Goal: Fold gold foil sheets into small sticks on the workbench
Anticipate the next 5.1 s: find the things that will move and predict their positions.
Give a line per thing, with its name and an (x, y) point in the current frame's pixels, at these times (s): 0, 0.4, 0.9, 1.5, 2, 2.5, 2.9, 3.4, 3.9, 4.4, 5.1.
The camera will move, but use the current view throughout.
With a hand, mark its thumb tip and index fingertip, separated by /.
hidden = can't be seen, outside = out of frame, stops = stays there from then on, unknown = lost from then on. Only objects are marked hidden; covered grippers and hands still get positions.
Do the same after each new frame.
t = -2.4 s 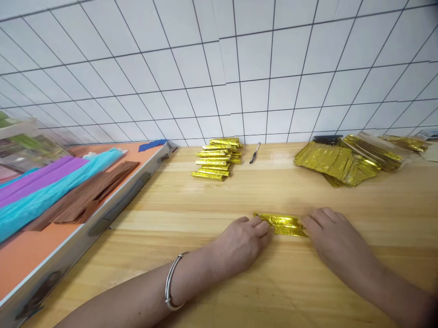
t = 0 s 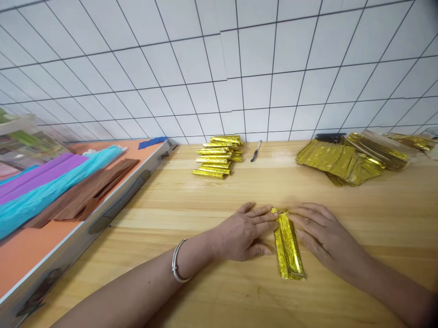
gold foil sheet: (287, 242) (292, 252) (294, 252) (284, 237) (281, 231) stops
left hand: (271, 254)/(281, 226) (277, 258)/(289, 236) (274, 268)/(290, 265) (269, 243)/(277, 241) (256, 230)/(270, 228) (250, 227)/(263, 230) (253, 238)/(255, 238) (259, 244)/(254, 241) (260, 241)/(254, 243) (254, 236)/(256, 234) (258, 248)/(261, 247)
right hand: (300, 233)/(286, 218) (299, 239)/(281, 220) (296, 236)/(281, 220) (297, 231)/(291, 216) (296, 240)/(295, 220) (298, 239)/(296, 221) (301, 238)/(295, 220) (313, 231)/(307, 227) stops

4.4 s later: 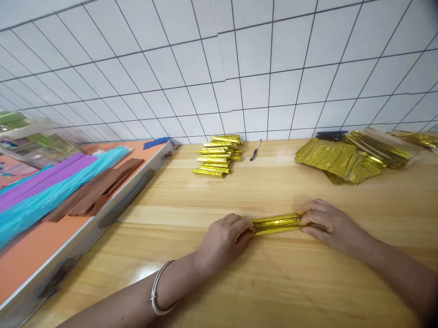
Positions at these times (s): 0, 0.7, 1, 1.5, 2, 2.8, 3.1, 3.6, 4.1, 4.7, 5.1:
left hand: (250, 232)/(252, 230) (252, 243)/(256, 242) (251, 241)/(255, 241) (256, 242)/(259, 240) (252, 233)/(252, 238) (252, 233)/(260, 230) (253, 234)/(266, 225) (253, 234)/(264, 229) (256, 234)/(267, 232) (255, 237)/(266, 227) (255, 238)/(266, 227)
right hand: (306, 228)/(302, 227) (305, 228)/(301, 228) (305, 227)/(301, 227) (304, 227)/(301, 227) (301, 222)/(304, 229) (299, 222)/(309, 226) (299, 222)/(308, 222) (298, 221)/(304, 221) (298, 222)/(291, 225) (298, 223)/(285, 220) (299, 223)/(284, 219)

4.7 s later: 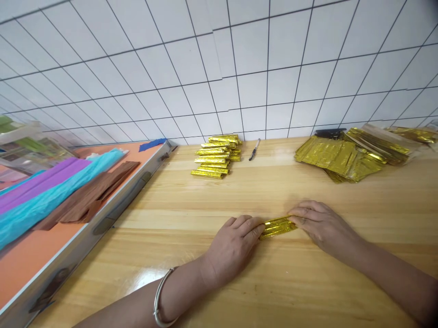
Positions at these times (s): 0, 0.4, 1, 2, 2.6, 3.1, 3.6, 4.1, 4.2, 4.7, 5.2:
left hand: (257, 240)/(268, 228) (257, 241)/(268, 228) (259, 242)/(271, 230) (260, 246)/(273, 233) (260, 245)/(271, 233) (257, 243)/(267, 232) (258, 241)/(265, 233) (258, 237)/(261, 235) (258, 238)/(262, 235) (259, 238)/(262, 236) (256, 231)/(255, 234)
right hand: (301, 224)/(287, 221) (301, 224)/(286, 220) (301, 223)/(287, 218) (299, 223)/(289, 222) (300, 224)/(291, 222) (300, 227)/(289, 224) (303, 227)/(291, 227) (298, 231)/(289, 229) (298, 232)/(288, 231) (293, 233)/(285, 234) (290, 228)/(291, 231)

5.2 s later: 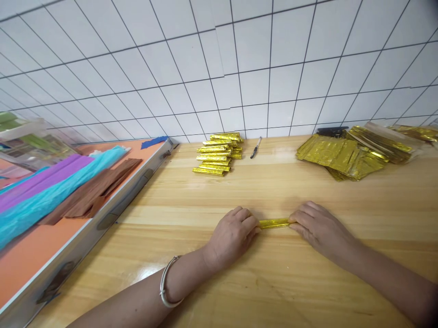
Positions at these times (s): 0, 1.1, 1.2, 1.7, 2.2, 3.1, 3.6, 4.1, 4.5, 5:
gold foil sheet: (274, 223) (278, 223) (277, 223) (281, 227) (293, 214) (286, 218) (292, 208) (289, 214) (286, 221) (294, 228)
left hand: (258, 227)/(256, 230) (254, 226)/(253, 226) (255, 229)/(254, 229) (261, 234)/(260, 230) (285, 225)/(277, 218) (284, 224)/(281, 219) (277, 213)/(273, 215) (278, 216)/(273, 215) (282, 227)/(284, 222) (282, 233)/(291, 237)
right hand: (292, 225)/(293, 228) (296, 221)/(293, 218) (296, 222)/(291, 217) (298, 226)/(295, 224) (306, 217)/(302, 213) (301, 221)/(293, 222) (313, 213)/(311, 209) (309, 220)/(305, 222) (305, 224)/(304, 225) (302, 225)/(304, 236)

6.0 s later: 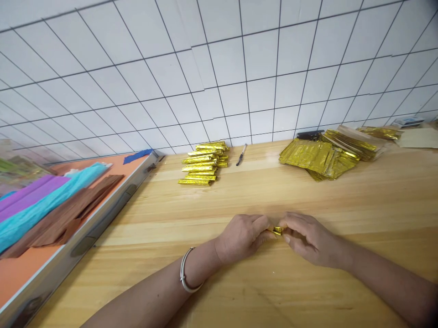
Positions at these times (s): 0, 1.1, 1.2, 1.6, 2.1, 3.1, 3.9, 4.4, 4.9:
gold foil sheet: (274, 231) (271, 220) (270, 217) (270, 216) (270, 215) (269, 220) (264, 222) (261, 221) (259, 221)
left hand: (272, 234)/(269, 233) (265, 227)/(262, 222) (264, 225)/(261, 219) (262, 222)/(258, 222) (258, 219)/(258, 220) (257, 237)/(260, 237) (246, 226)/(248, 232) (239, 220)/(244, 226) (240, 220)/(241, 222)
right hand: (287, 237)/(286, 239) (290, 222)/(282, 221) (291, 219)/(284, 216) (290, 220)/(283, 216) (289, 219)/(282, 219) (286, 227)/(278, 221) (277, 243)/(270, 224) (279, 241)/(271, 224) (279, 240)/(271, 223)

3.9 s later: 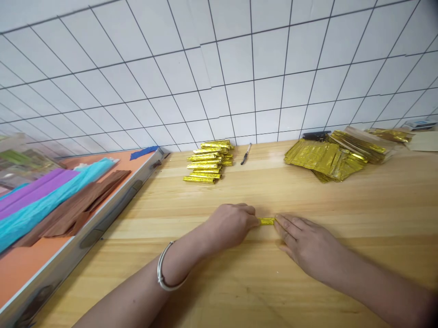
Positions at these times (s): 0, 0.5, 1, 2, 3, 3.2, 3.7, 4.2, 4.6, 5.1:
gold foil sheet: (268, 221) (266, 221) (264, 221) (263, 221) (278, 221) (256, 223) (299, 210) (285, 214) (274, 217) hidden
left hand: (251, 225)/(253, 231) (244, 219)/(249, 225) (244, 218)/(245, 221) (248, 246)/(250, 228) (255, 258)/(254, 229) (246, 264)/(248, 230) (249, 251)/(254, 224) (279, 256)/(275, 213) (281, 255)/(275, 212) (286, 191)/(287, 182)
right hand: (282, 243)/(275, 225) (283, 241)/(276, 224) (284, 240)/(276, 224) (284, 238)/(276, 223) (267, 248)/(253, 226) (277, 243)/(264, 222) (307, 238)/(298, 216) (275, 204)/(266, 192) (276, 194)/(274, 182) (297, 196)/(289, 184)

